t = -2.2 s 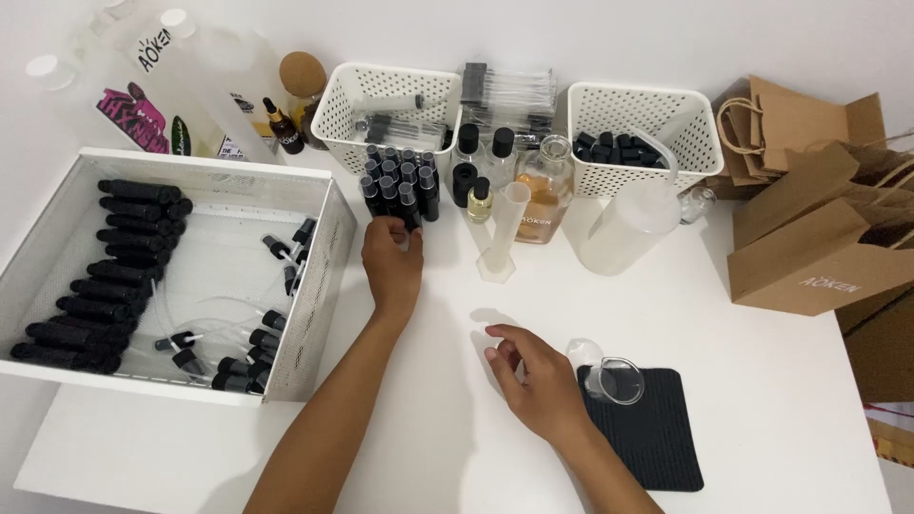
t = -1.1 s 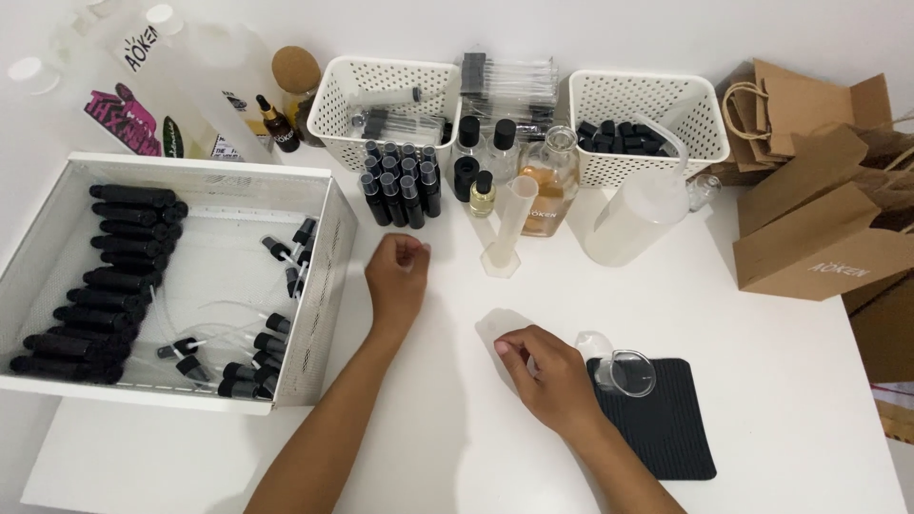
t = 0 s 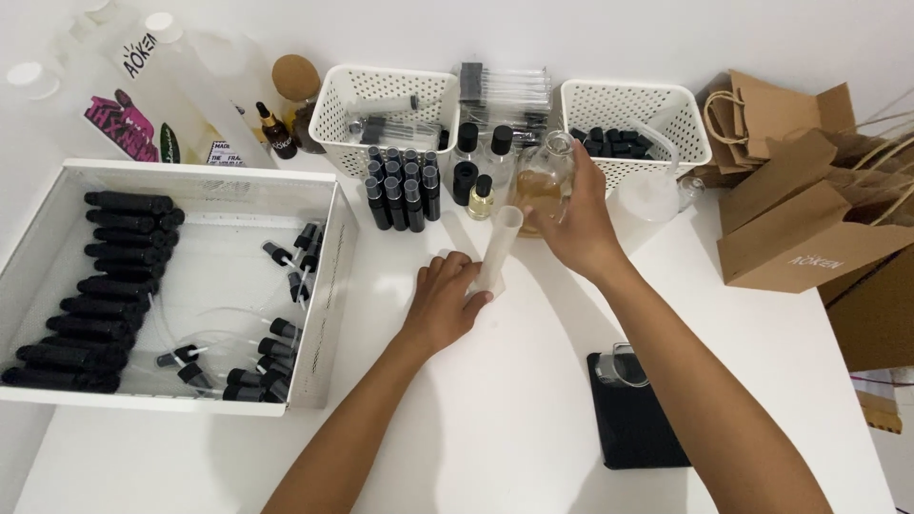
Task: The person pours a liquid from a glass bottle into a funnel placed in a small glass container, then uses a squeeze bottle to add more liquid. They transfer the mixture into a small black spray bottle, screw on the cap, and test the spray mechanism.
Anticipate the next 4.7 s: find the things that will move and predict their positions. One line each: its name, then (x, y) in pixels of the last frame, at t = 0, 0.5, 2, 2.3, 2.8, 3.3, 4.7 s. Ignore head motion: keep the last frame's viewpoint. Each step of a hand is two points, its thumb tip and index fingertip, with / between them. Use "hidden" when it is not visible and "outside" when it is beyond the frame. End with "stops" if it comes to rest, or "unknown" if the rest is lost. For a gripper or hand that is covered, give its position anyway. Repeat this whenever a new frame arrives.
glass bottle of amber liquid: (544, 187) (544, 194) (587, 257) (579, 259) (580, 256) stops
right hand: (530, 215)/(576, 145) (506, 213)/(572, 149) (569, 301)/(568, 223) (563, 303)/(548, 232) (565, 299)/(542, 232) (570, 300)/(539, 230) (577, 302)/(534, 228)

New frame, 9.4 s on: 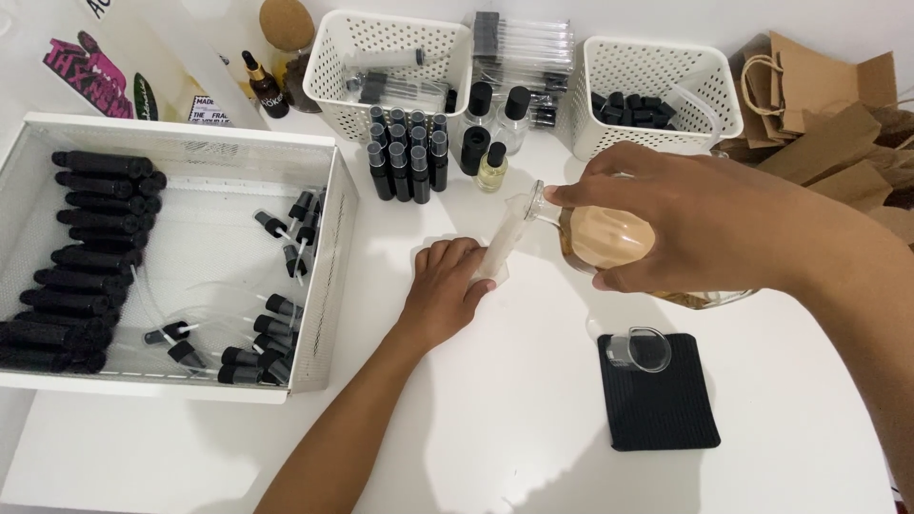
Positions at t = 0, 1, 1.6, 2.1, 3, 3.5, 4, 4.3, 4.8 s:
glass bottle of amber liquid: (614, 236) (614, 236) (614, 236) (613, 237) (575, 226) (562, 182) (558, 161) (557, 150) (560, 149)
right hand: (608, 283)/(555, 206) (607, 283)/(553, 203) (608, 283)/(554, 204) (607, 286)/(553, 200) (550, 269)/(565, 181) (535, 217)/(568, 144) (530, 186)/(579, 115) (537, 174)/(581, 98) (533, 283)/(564, 201)

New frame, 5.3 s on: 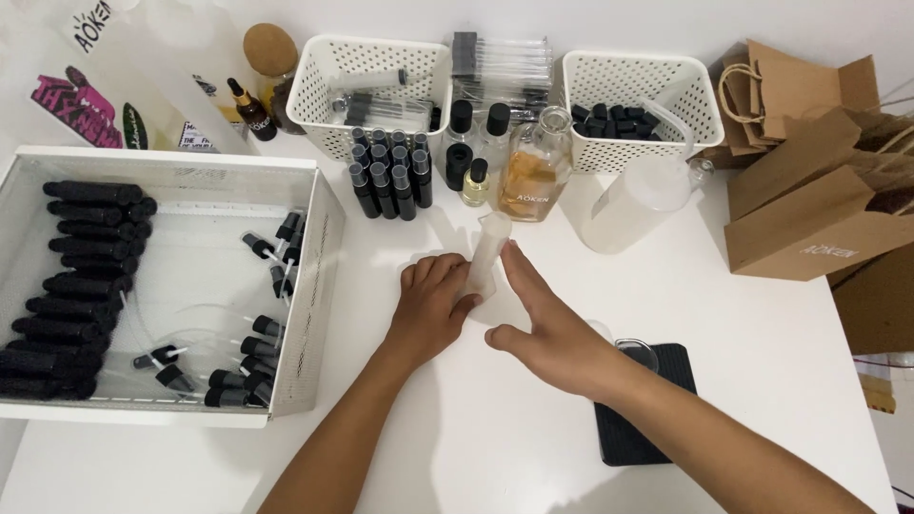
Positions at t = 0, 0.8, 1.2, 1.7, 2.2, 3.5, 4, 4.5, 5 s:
white plastic squeeze bottle: (637, 204) (637, 204) (637, 204) (640, 204) (635, 252) (625, 259) (643, 269) (626, 264) (619, 257)
left hand: (475, 294)/(474, 273) (476, 299)/(470, 273) (475, 298)/(472, 273) (474, 298)/(473, 271) (474, 298)/(472, 273) (479, 300)/(470, 259) (433, 263)/(385, 217) (469, 286)/(450, 251) (472, 294)/(461, 272)
right hand: (496, 333)/(509, 244) (750, 182)/(726, 240) (617, 213)/(705, 164) (611, 213)/(691, 178) (629, 304)/(669, 198) (611, 314)/(656, 205) (619, 320)/(663, 206) (614, 321)/(653, 206) (621, 317)/(653, 200)

